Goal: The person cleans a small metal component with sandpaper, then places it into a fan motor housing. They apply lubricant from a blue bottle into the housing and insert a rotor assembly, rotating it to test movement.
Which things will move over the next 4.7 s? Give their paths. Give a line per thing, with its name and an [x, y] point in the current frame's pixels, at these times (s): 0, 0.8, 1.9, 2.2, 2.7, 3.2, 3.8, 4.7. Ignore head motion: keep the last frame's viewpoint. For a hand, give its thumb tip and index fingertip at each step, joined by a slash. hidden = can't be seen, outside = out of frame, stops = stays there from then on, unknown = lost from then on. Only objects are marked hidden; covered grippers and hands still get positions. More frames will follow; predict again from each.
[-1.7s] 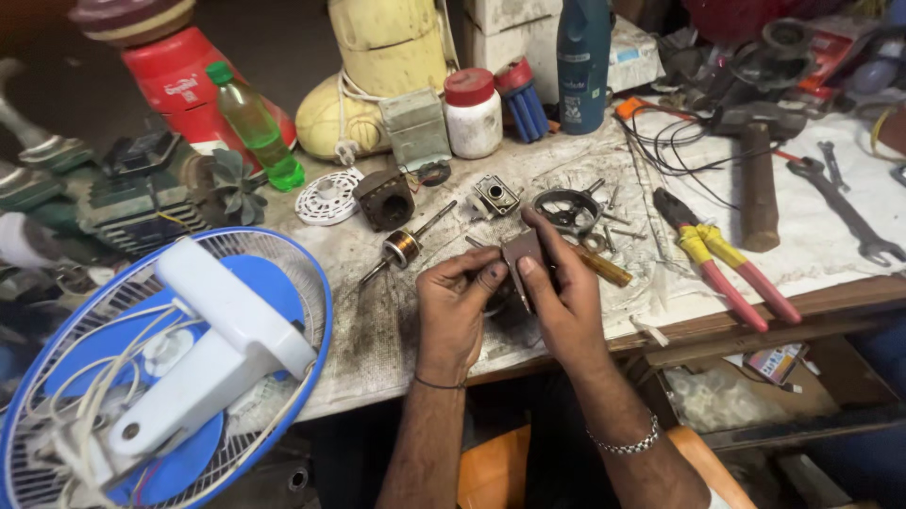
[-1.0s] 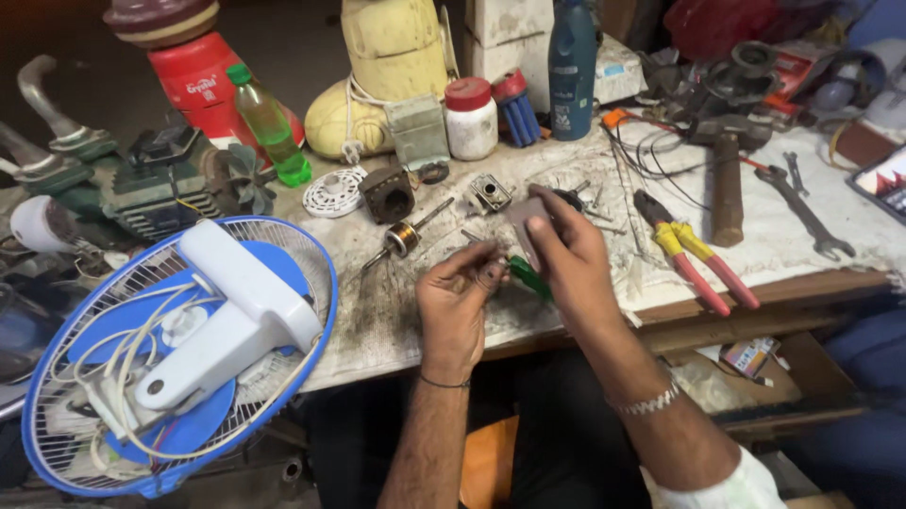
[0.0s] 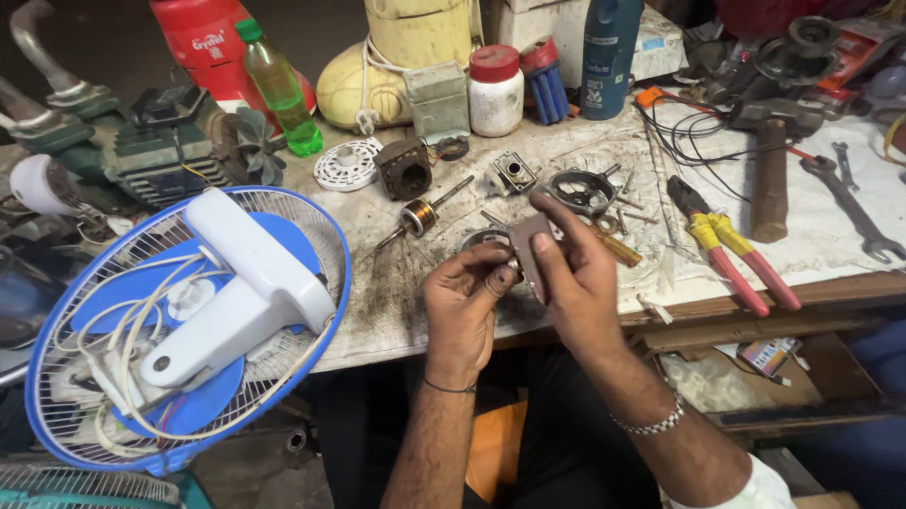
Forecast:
folded reddish-brown sandpaper: [532, 252] [535, 247] [510, 224] [508, 216] [503, 199] [483, 192] [524, 157] [492, 172]
small metal bushing: [514, 264] [516, 266] hidden hidden hidden hidden [476, 199] hidden
left hand: [510, 272]/[501, 254] [506, 266]/[503, 251] [485, 244]/[478, 228] [489, 244]/[482, 231] [488, 230]/[484, 217] [466, 215]/[463, 204] [461, 201]/[467, 187] [465, 191]/[472, 178]
right hand: [541, 239]/[537, 199] [539, 236]/[545, 193] [524, 240]/[518, 204] [519, 228]/[507, 203] [515, 209]/[503, 186] [491, 206]/[484, 181] [525, 169]/[544, 124] [498, 184]/[498, 125]

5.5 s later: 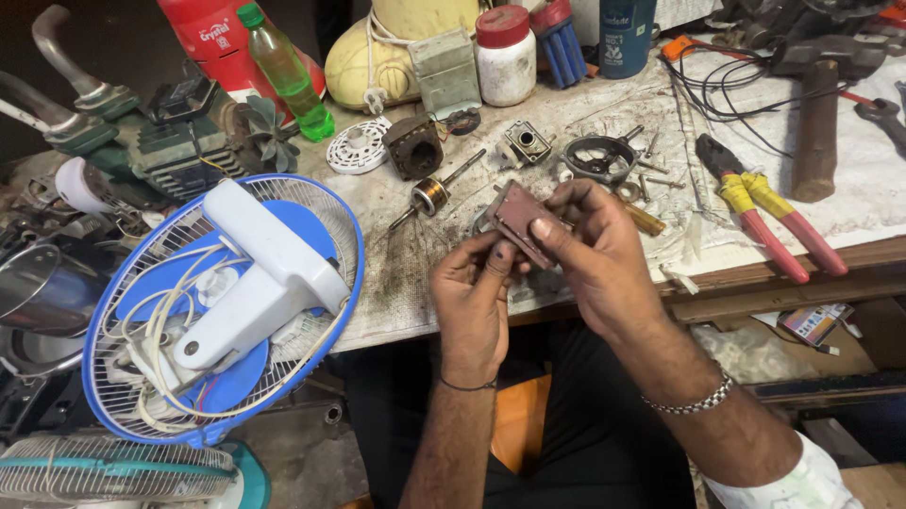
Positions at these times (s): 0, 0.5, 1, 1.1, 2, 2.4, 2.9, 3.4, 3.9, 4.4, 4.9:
folded reddish-brown sandpaper: [527, 223] [522, 212] [542, 182] [533, 188] [517, 192] [513, 191] [515, 184] [510, 177] [505, 176] [535, 147] [510, 166]
small metal bushing: hidden hidden [481, 206] [486, 204] hidden hidden [482, 190] [484, 188] [486, 187] [488, 185] hidden
left hand: [506, 247]/[508, 233] [499, 231]/[500, 215] [470, 207]/[478, 199] [474, 205]/[482, 197] [495, 211]/[495, 197] [483, 204]/[483, 187] [475, 196]/[473, 179] [488, 204]/[485, 185] [486, 197]/[481, 178] [483, 186]/[488, 175] [487, 192]/[487, 174]
right hand: [538, 225]/[546, 196] [529, 221]/[527, 172] [543, 189]/[547, 147] [539, 197]/[543, 152] [517, 202]/[524, 152] [512, 201]/[515, 153] [519, 191]/[528, 141] [506, 190]/[513, 140] [507, 184]/[513, 135] [530, 154]/[540, 105] [506, 178]/[513, 116]

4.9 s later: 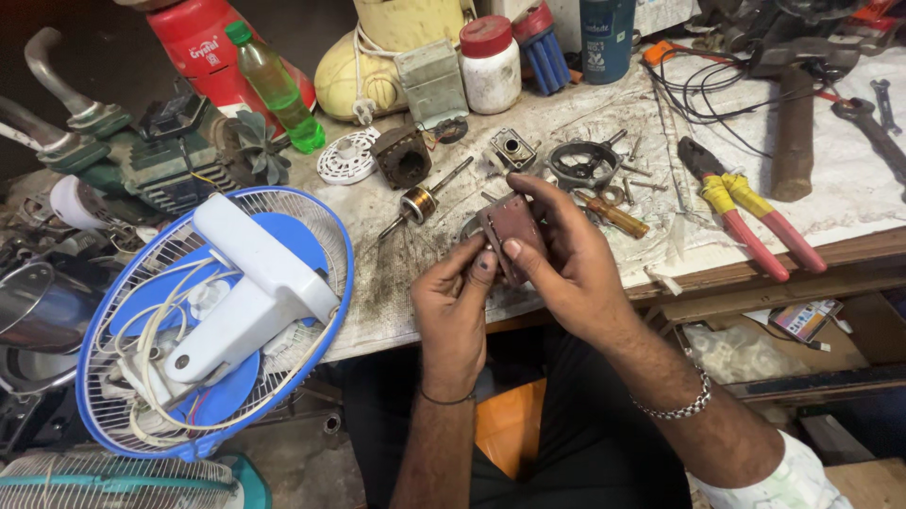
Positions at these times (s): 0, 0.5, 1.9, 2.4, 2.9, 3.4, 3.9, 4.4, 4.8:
folded reddish-brown sandpaper: [514, 236] [496, 249] [504, 237] [495, 247] [535, 225] [483, 262] [478, 256] [493, 259] [505, 279]
left hand: [489, 258]/[488, 236] [486, 259]/[485, 241] [492, 265]/[495, 247] [497, 268]/[500, 252] [483, 273]/[490, 246] [485, 284]/[481, 260] [474, 277]/[464, 257] [482, 286]/[473, 263] [497, 305]/[487, 282]
right hand: [509, 249]/[516, 179] [502, 252]/[486, 205] [516, 233]/[500, 194] [520, 230]/[507, 193] [546, 215]/[539, 173] [501, 254]/[483, 217] [492, 246]/[476, 210] [506, 253]/[490, 218] [518, 273]/[503, 238]

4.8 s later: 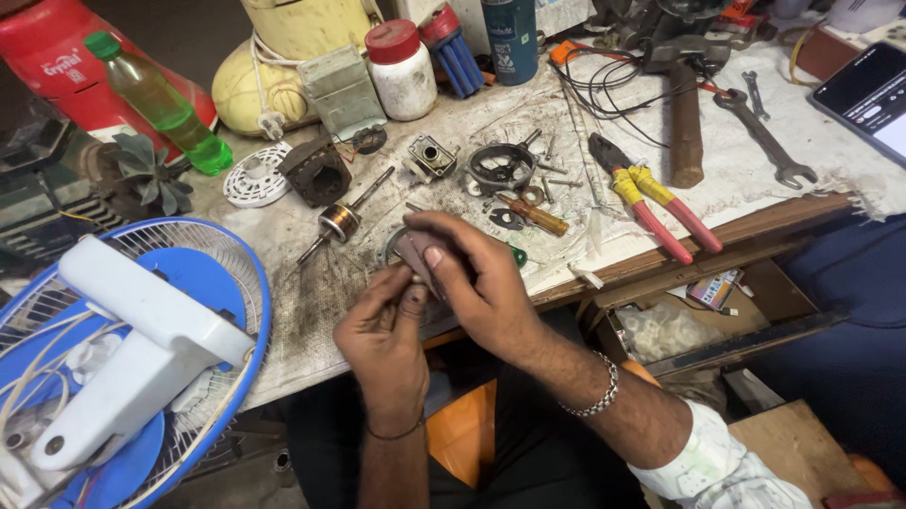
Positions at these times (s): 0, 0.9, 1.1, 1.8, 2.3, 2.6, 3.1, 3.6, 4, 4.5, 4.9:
folded reddish-brown sandpaper: [422, 260] [443, 272] [442, 278] [464, 254] [439, 286] [434, 285] [437, 275] [460, 249] [442, 273] [433, 280] [451, 251]
small metal bushing: hidden [431, 297] [432, 299] [423, 303] hidden hidden hidden [438, 303] [416, 302] [418, 312] [415, 313]
left hand: [421, 290]/[408, 267] [429, 306]/[428, 285] [429, 308]/[430, 288] [419, 314]/[418, 284] [418, 313]/[415, 284] [435, 314]/[427, 296] [436, 309]/[427, 290] [435, 317]/[433, 287] [404, 310]/[418, 290] [411, 319]/[416, 302] [411, 325]/[407, 308]
right hand: [434, 253]/[416, 218] [453, 264]/[435, 225] [453, 270]/[435, 234] [466, 248]/[481, 198] [438, 285]/[440, 264] [439, 281]/[442, 271] [440, 266]/[437, 268] [471, 235]/[463, 240] [453, 262]/[451, 256] [435, 278]/[442, 267] [467, 242]/[467, 241]

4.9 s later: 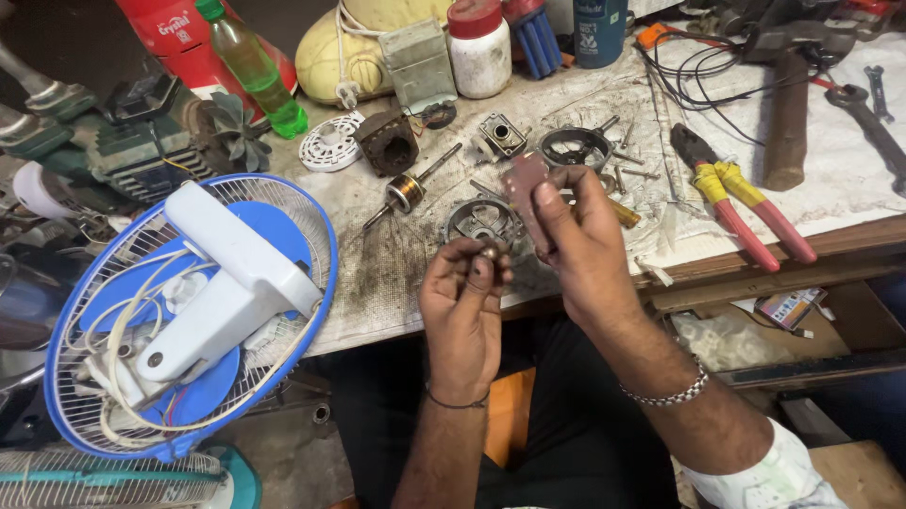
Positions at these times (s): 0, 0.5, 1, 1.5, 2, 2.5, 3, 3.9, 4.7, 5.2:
folded reddish-brown sandpaper: [529, 198] [514, 214] [487, 237] [480, 245] [495, 235] [483, 237] [503, 214] [495, 243] [623, 141] [667, 156]
small metal bushing: [488, 253] [485, 257] [478, 257] [470, 258] [463, 258] [475, 262] [486, 267] [468, 264] [425, 239] [430, 215]
left hand: [483, 263]/[480, 247] [484, 274]/[469, 256] [490, 278]/[474, 258] [486, 283]/[468, 265] [470, 271]/[454, 241] [475, 269]/[467, 247] [480, 277]/[474, 252] [471, 278]/[457, 255] [432, 252]/[414, 224] [431, 225]/[427, 202]
right hand: [548, 188]/[545, 191] [533, 201]/[526, 203] [506, 223]/[507, 212] [499, 231]/[501, 219] [511, 223]/[491, 178] [485, 231]/[474, 189] [506, 200]/[494, 174] [514, 219]/[495, 189] [635, 125]/[654, 89] [578, 178]/[576, 164]

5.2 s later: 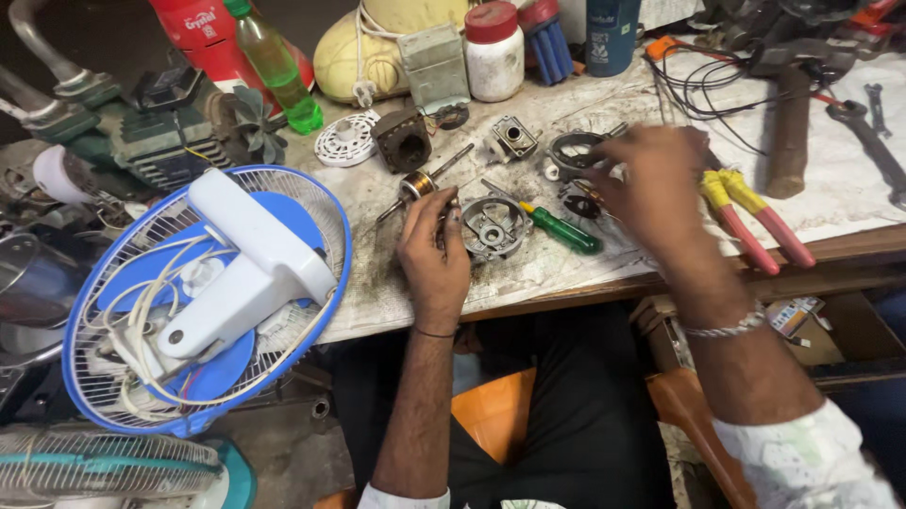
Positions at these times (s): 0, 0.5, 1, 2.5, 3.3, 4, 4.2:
small metal bushing: [453, 205] [459, 201] [487, 211] [487, 232] [480, 231] stops
small white felt ring: [551, 171] [520, 188] [489, 204] [494, 228] [483, 225] [480, 220] [481, 218]
left hand: [453, 215]/[450, 192] [461, 218]/[460, 191] [489, 226]/[484, 204] [486, 240]/[483, 223] [473, 232]/[474, 219] [475, 228]/[473, 212] [475, 226]/[472, 209]
right hand: [594, 177]/[593, 163] [549, 176]/[552, 166] [503, 212]/[496, 198] [500, 232]/[498, 216] [493, 229]/[490, 214] [491, 227]/[490, 210] [490, 229]/[488, 204]

